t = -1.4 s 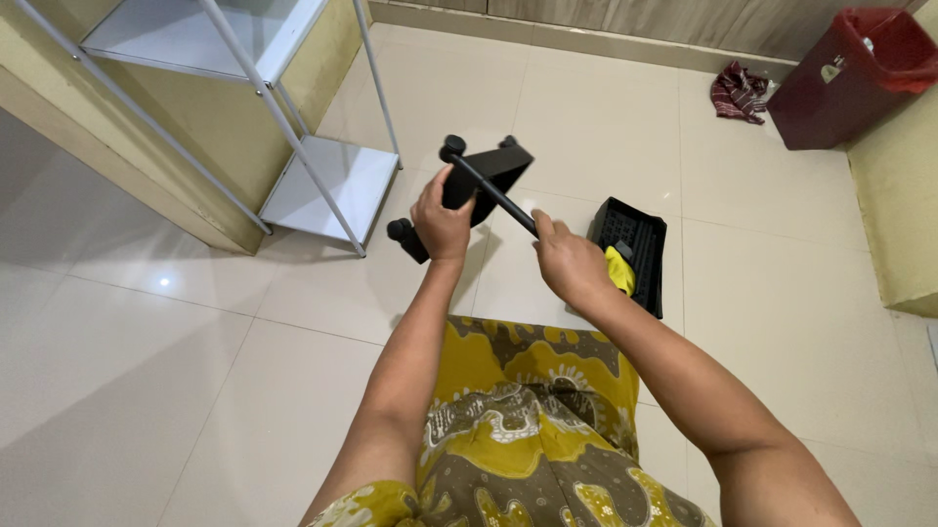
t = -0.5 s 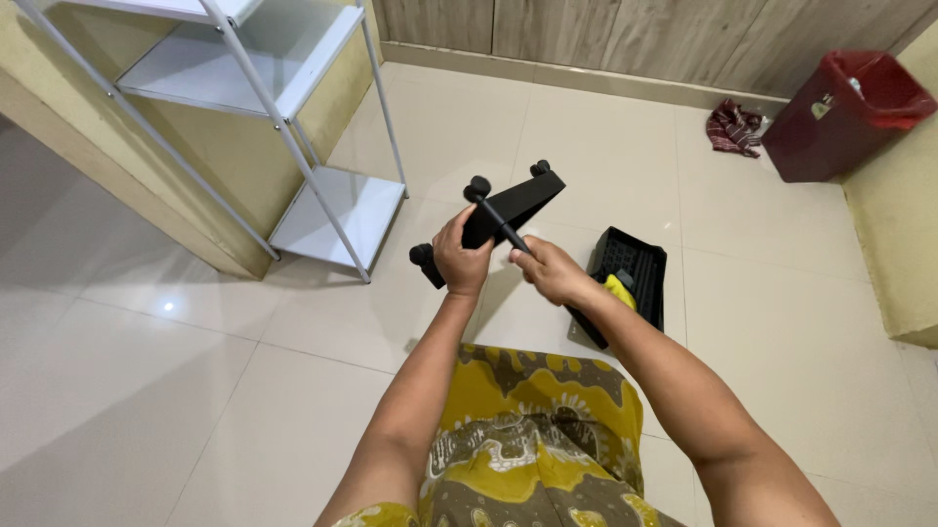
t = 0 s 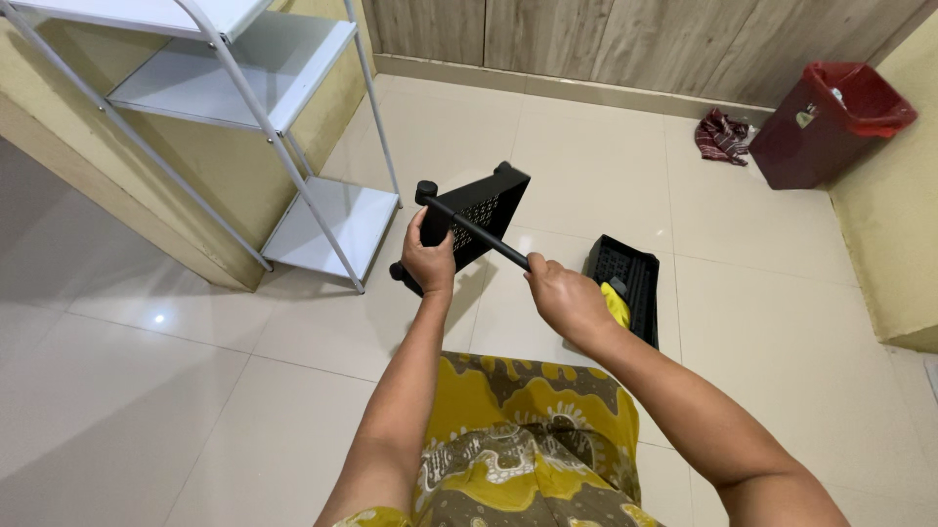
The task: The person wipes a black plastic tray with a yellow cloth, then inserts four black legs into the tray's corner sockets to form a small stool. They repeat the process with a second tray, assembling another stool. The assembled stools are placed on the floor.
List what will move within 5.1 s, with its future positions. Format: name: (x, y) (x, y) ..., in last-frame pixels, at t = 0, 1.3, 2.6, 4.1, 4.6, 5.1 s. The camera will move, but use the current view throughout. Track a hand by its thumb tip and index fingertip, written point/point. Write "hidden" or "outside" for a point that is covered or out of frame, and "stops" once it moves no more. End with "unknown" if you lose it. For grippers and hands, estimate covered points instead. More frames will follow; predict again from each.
black perforated tray with wheels: (472, 220) (501, 274) (497, 299) (504, 289) stops
black tube leg: (495, 243) (429, 201) (432, 259) (451, 242) stops
black tube leg: hidden hidden hidden (554, 241) (547, 227) (599, 251)
yellow and grey cloth: (616, 303) (616, 303) (616, 303) (568, 297) (577, 279) (571, 247)
left hand: (448, 227)/(426, 209) (448, 296)/(437, 295) (441, 314)/(440, 310) (573, 262)/(576, 259) (531, 269)/(531, 267) (573, 295)/(571, 272)
right hand: (528, 280)/(541, 276) (566, 293)/(566, 293) (607, 319)/(622, 320) (571, 318)/(579, 303) (620, 282)/(610, 268) (582, 251)/(584, 236)

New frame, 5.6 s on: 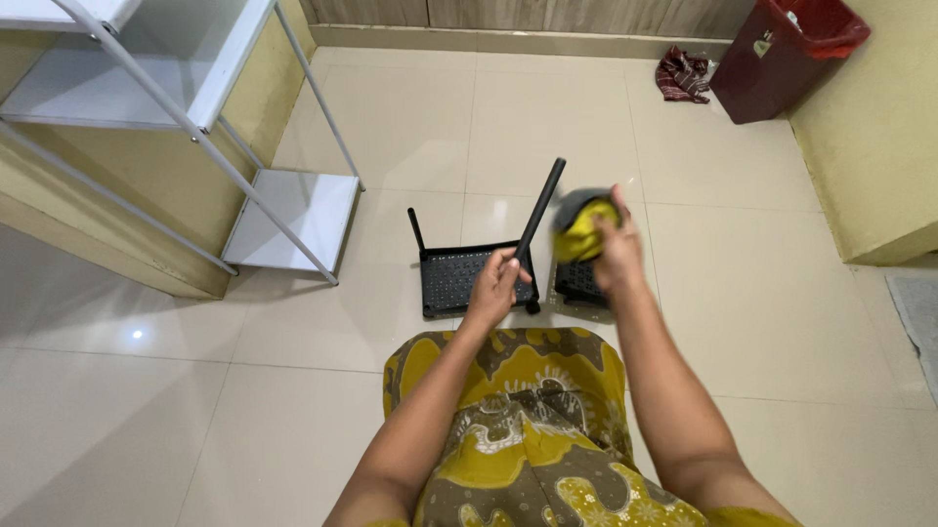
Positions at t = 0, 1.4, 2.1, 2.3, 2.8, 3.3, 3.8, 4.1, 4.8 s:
black perforated tray with wheels: (466, 280) (466, 280) (466, 280) (466, 280) (466, 280) (466, 280) (469, 272) (467, 264) (468, 257)
black tube leg: (416, 230) (416, 230) (416, 230) (416, 230) (416, 230) (416, 230) (422, 247) (421, 246) (439, 193)
black tube leg: (538, 215) (502, 228) (501, 241) (482, 237) (451, 253) (485, 269) (490, 270) (489, 270) (476, 278)
yellow and grey cloth: (583, 225) (514, 291) (529, 278) (546, 277) (584, 271) (606, 283) stops
left hand: (518, 262)/(523, 254) (492, 224)/(501, 208) (496, 222)/(489, 225) (453, 212)/(450, 216) (445, 249)/(442, 236) (470, 277)/(466, 263) (442, 312)/(429, 318) (440, 312)/(431, 309) (436, 281)/(436, 284)
right hand: (599, 217)/(614, 196) (510, 274)/(508, 247) (531, 292)/(524, 256) (552, 290)/(547, 260) (580, 276)/(595, 237) (498, 289)/(502, 288) (499, 285)/(504, 288) (499, 286)/(502, 280) (501, 290)/(490, 277)

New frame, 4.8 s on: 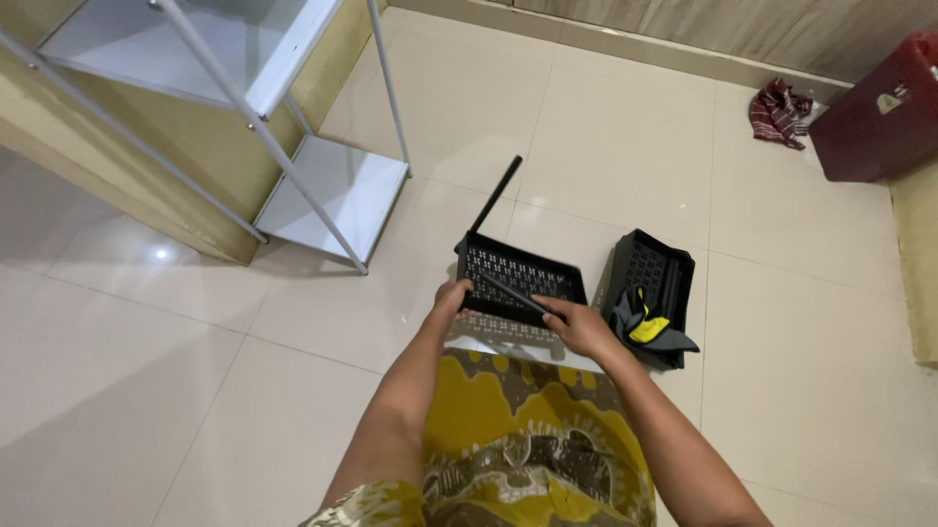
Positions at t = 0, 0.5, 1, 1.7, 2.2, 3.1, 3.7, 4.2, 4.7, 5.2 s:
black perforated tray with wheels: (520, 283) (560, 190) (533, 221) (519, 230) (529, 219) (555, 226) (564, 234) (544, 235) (550, 232) (531, 271)
black tube leg: (495, 195) (405, 163) (527, 131) (601, 180) (629, 227) (678, 263) (685, 271) (653, 232) (641, 247) (517, 184)
black tube leg: (520, 299) (555, 314) (570, 346) (571, 355) (585, 356) (568, 344) (566, 339) (575, 354) (575, 357) (534, 285)
left hand: (472, 284)/(471, 285) (493, 270)/(492, 250) (499, 247)/(493, 250) (507, 256)/(487, 254) (512, 264)/(498, 255) (540, 265)/(525, 230) (546, 272)/(534, 240) (526, 261)/(511, 249) (526, 268)/(509, 250) (486, 267)/(467, 258)
right hand: (545, 318)/(535, 300) (573, 311)/(562, 280) (598, 332)/(576, 304) (599, 327)/(559, 304) (570, 335)/(560, 310) (540, 321)/(555, 315) (539, 320)/(558, 318) (558, 332)/(573, 325) (559, 339)/(564, 330) (613, 307)/(616, 271)

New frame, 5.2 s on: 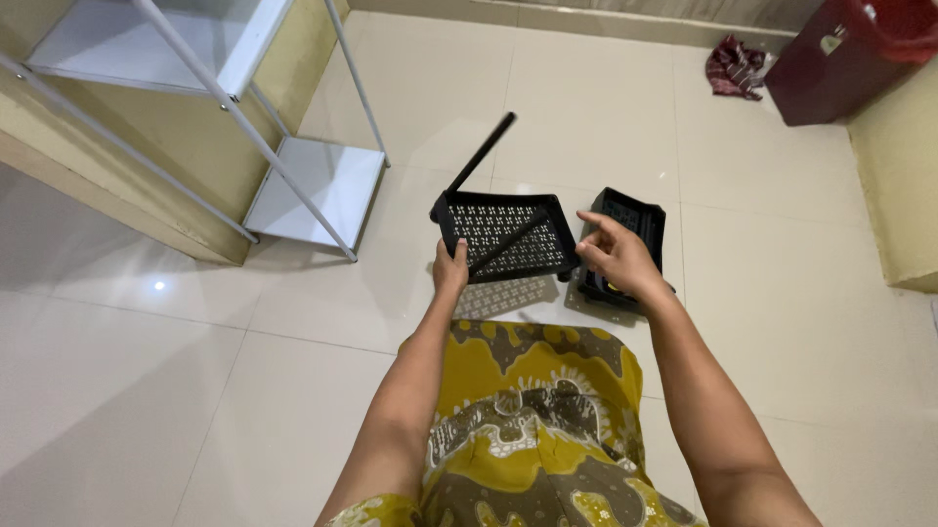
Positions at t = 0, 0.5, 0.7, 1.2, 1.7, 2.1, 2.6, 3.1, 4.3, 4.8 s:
black perforated tray with wheels: (506, 236) (500, 258) (504, 259) (499, 243) (493, 242) stops
black tube leg: (481, 152) (442, 178) (457, 179) (433, 173) (433, 181) stops
black tube leg: (507, 243) (450, 247) (455, 258) (422, 224) (424, 233) (429, 245) stops
black tube leg: hidden hidden hidden hidden hidden hidden hidden hidden (502, 191) (547, 229)
yellow and grey cloth: (629, 271) (629, 271) (629, 271) (629, 271) (629, 271) (629, 271) (615, 264) (604, 270) (610, 265) (560, 217)
left hand: (464, 238)/(446, 234) (441, 257)/(445, 265) (443, 255)/(442, 249) (434, 258)/(435, 241) (434, 258)/(433, 254) (436, 263)/(433, 254) (482, 259)/(471, 270) (509, 258)/(487, 261) (489, 177)/(503, 179) (540, 235)/(551, 206)
right hand: (579, 248)/(579, 216) (565, 273)/(568, 267) (559, 281)/(560, 281) (557, 270)/(562, 267) (541, 273)/(539, 266) (608, 253)/(606, 246) (608, 275)/(640, 252) (602, 280)/(630, 266) (622, 266)/(625, 262) (573, 231)/(567, 217)

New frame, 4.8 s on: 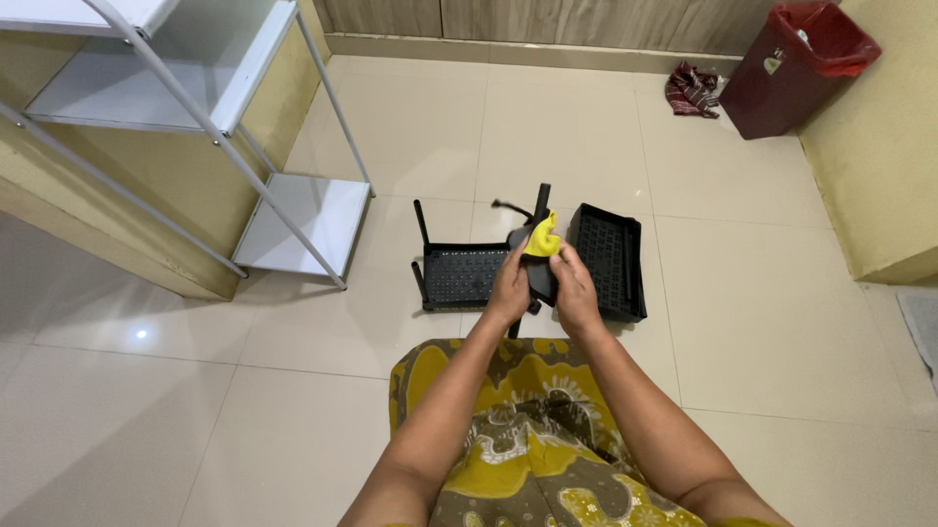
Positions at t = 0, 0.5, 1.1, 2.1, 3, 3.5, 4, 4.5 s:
black tube leg: (529, 256) (563, 258) (563, 275) (514, 225) (489, 250) (488, 255) (526, 268) (564, 292)
yellow and grey cloth: (539, 244) (557, 240) (591, 240) (527, 282) (541, 298) (605, 277) (592, 264) (592, 264)
left hand: (523, 263)/(531, 235) (554, 287)/(546, 268) (553, 289)/(541, 297) (516, 235)/(521, 222) (475, 239)/(479, 232) (478, 246)/(478, 235) (526, 268)/(529, 257) (482, 292)/(481, 310)
right hand: (553, 257)/(546, 244) (570, 234)/(577, 223) (615, 225)/(606, 225) (520, 280)/(521, 260) (537, 310)/(537, 274) (594, 275)/(618, 247) (531, 299)/(533, 282) (549, 279)/(540, 275)

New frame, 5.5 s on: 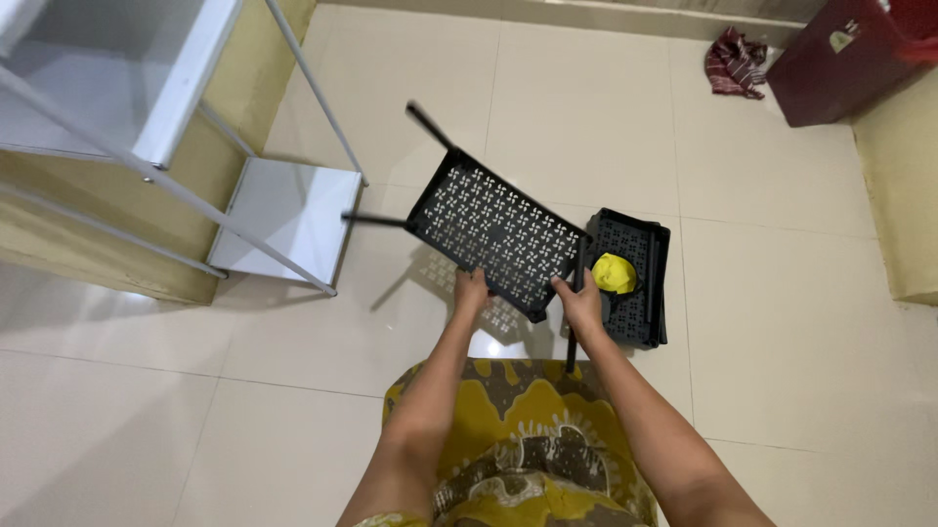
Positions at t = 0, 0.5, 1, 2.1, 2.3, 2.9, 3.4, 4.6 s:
black perforated tray with wheels: (497, 234) (485, 216) (440, 224) (487, 225) (486, 214) (510, 176) (587, 201) (579, 195)
black tube leg: (431, 127) (452, 42) (422, 72) (633, 104) (629, 97) (732, 96) (802, 209) (768, 216)
black tube leg: (374, 220) (349, 131) (320, 111) (590, 88) (627, 104) (658, 188) (767, 277) (764, 255)
black tube leg: (576, 303) (575, 308) (588, 365) (593, 363) (584, 372) (541, 352) (516, 334) (513, 332)
left hand: (477, 270)/(467, 267) (511, 287)/(485, 262) (466, 288)/(445, 272) (487, 305)/(450, 273) (489, 302)/(451, 268) (488, 274)/(472, 261) (517, 283)/(502, 253) (518, 264)/(499, 244)
right hand: (554, 275)/(566, 269) (559, 273)/(565, 275) (549, 365)/(537, 336) (539, 369)/(518, 344) (517, 369)/(506, 342) (514, 348)/(512, 322) (495, 337)/(509, 318) (493, 329)/(503, 321)

